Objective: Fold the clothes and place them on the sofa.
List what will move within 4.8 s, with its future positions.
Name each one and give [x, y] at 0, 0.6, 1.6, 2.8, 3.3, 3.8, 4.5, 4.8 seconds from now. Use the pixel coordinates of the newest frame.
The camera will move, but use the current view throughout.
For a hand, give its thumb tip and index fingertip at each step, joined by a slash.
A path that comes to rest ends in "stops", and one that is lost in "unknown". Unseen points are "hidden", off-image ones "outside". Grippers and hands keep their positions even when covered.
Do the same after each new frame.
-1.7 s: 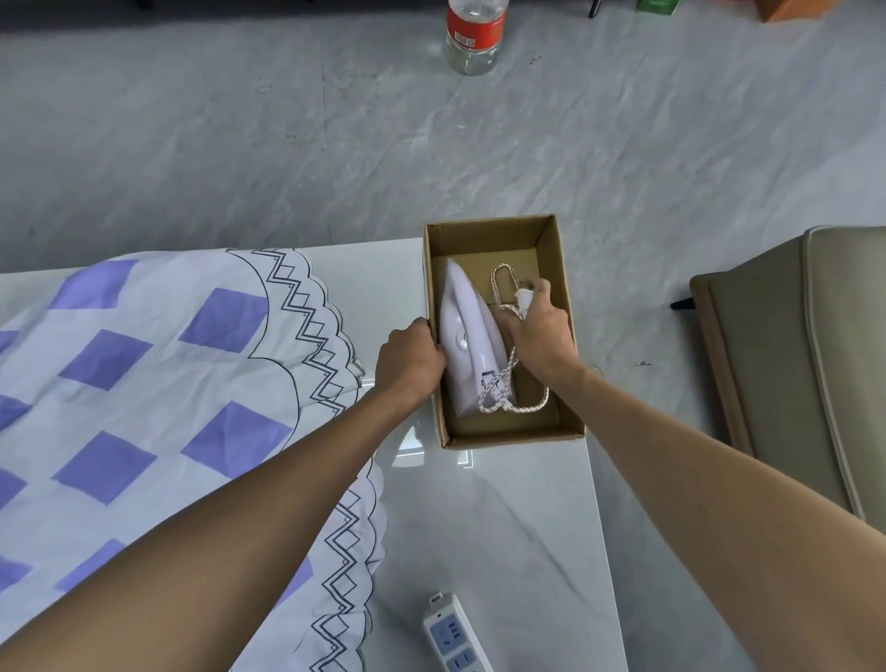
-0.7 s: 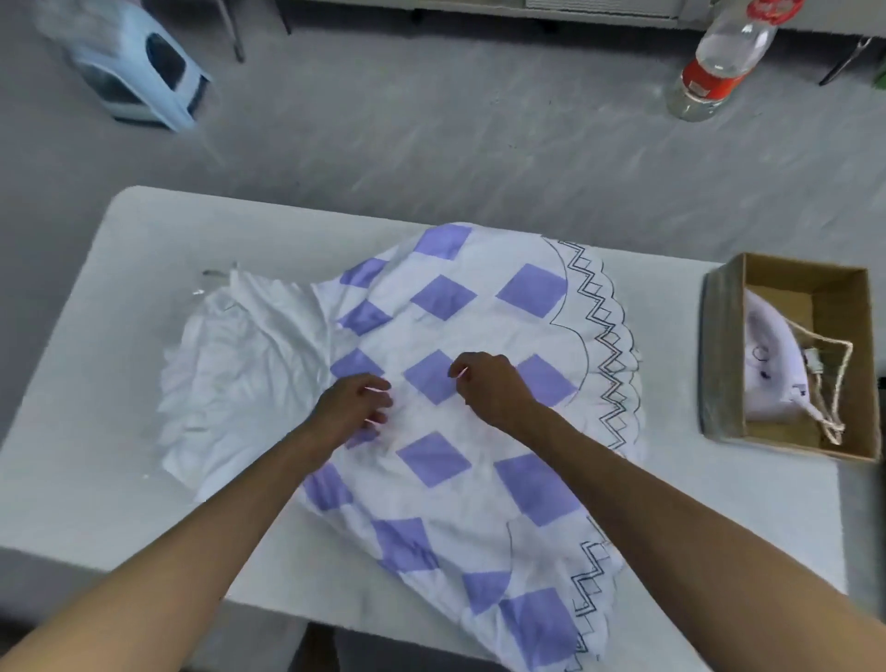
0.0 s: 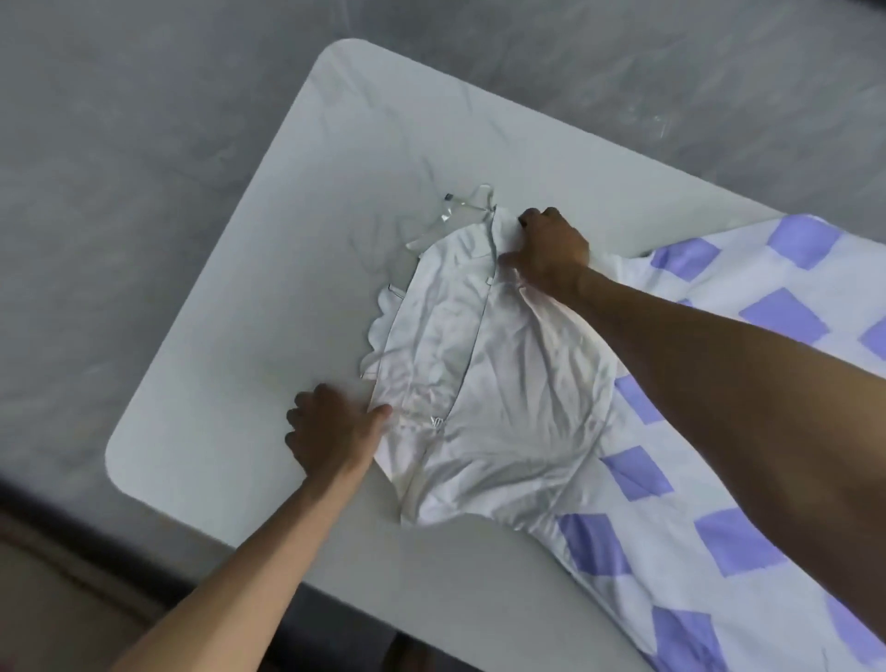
white dress with purple diamonds: [692, 457] [673, 466] [678, 506] [564, 423] [611, 451] [605, 444] [608, 430] [608, 428]
left hand: [386, 406]/[329, 404] [408, 442]/[391, 449] [698, 609]/[755, 571] [426, 425]/[408, 414] [514, 593]/[523, 585] [561, 420]/[538, 388] [654, 315]/[653, 307] [666, 276]/[685, 235]
right hand: [507, 259]/[525, 234] [512, 242]/[518, 243] [860, 323]/[850, 326] [597, 211]/[594, 192] [779, 355]/[783, 362] [752, 369]/[787, 363] [712, 374]/[695, 374] [718, 348]/[709, 335]

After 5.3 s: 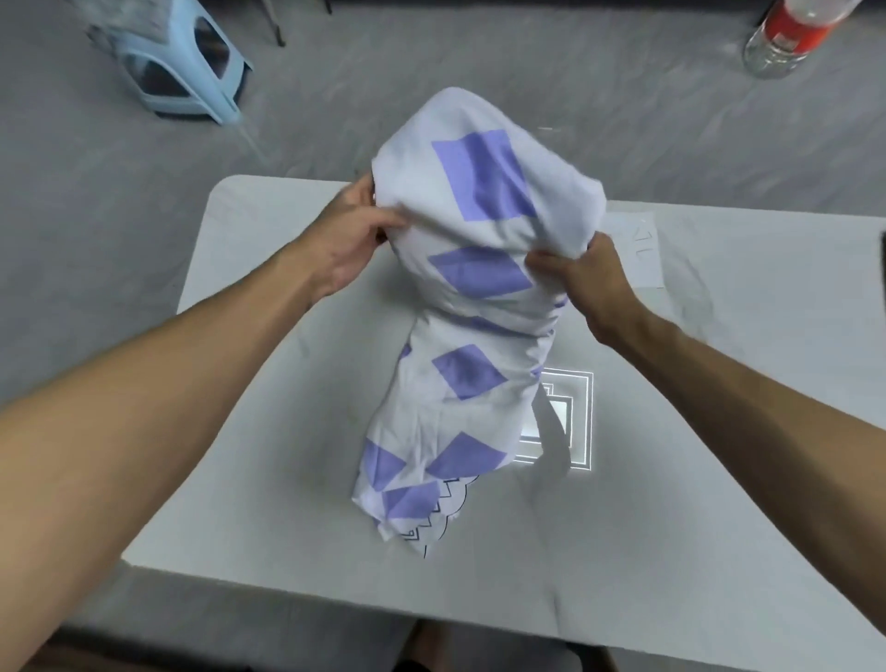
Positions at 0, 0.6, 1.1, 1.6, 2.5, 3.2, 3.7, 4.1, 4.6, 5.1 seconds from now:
white dress with purple diamonds: [473, 312] [449, 421] [441, 431] [451, 435] [489, 417] [487, 418] [489, 417] [625, 437] outside hidden
left hand: [402, 246]/[416, 192] [386, 452]/[398, 444] [394, 428]/[387, 414] [419, 429]/[412, 412] [457, 454]/[435, 411] [458, 407]/[440, 399] [464, 400]/[457, 381] [618, 406]/[597, 377] unknown
right hand: [530, 273]/[538, 259] [507, 470]/[478, 449] [477, 395]/[474, 374] [498, 378]/[510, 366] [568, 437]/[530, 420] [518, 397]/[530, 391] [522, 411]/[528, 399] [691, 445]/[683, 420] unknown

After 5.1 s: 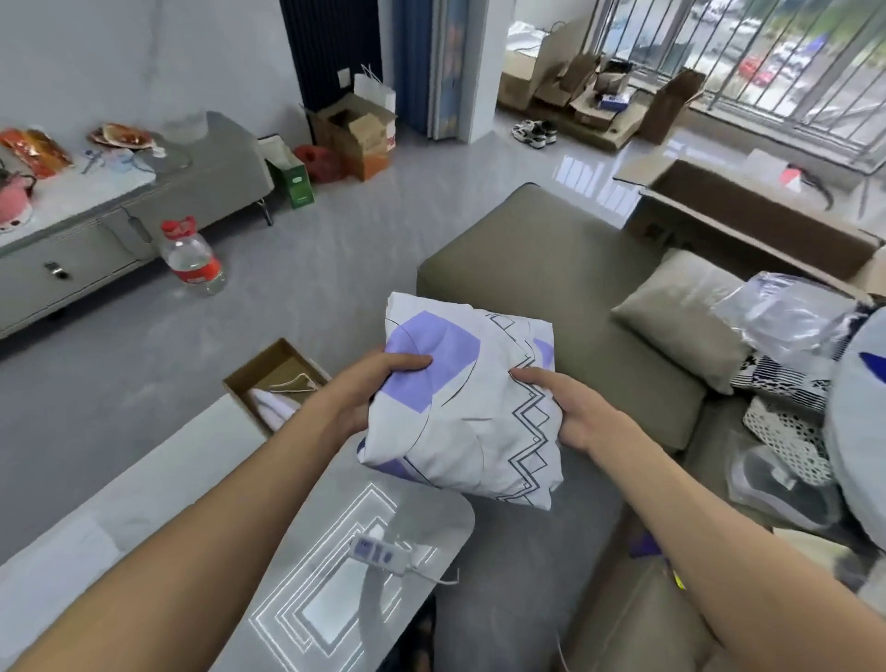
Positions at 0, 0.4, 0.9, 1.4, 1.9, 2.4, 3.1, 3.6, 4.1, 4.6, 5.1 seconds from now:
white dress with purple diamonds: [464, 398] [564, 341] [622, 303] [608, 290] [570, 293] [572, 291] [572, 291] [572, 291] [572, 291] hidden hidden
left hand: [433, 365]/[438, 359] [554, 303]/[546, 303] [618, 265]/[610, 268] [604, 258]/[597, 261] [561, 277]/[549, 274] [574, 279]/[571, 276] [567, 309]/[556, 304] [349, 399]/[351, 404] [248, 440]/[246, 439] [287, 428]/[288, 431] [285, 433]/[284, 428]
right hand: [508, 377]/[497, 378] [607, 326]/[596, 329] [665, 288]/[654, 289] [638, 280]/[634, 283] [587, 289]/[596, 293] [606, 293]/[605, 292] [606, 311]/[601, 316] [403, 394]/[398, 398] [283, 409]/[308, 397] [287, 408]/[302, 384] [288, 403]/[295, 391]

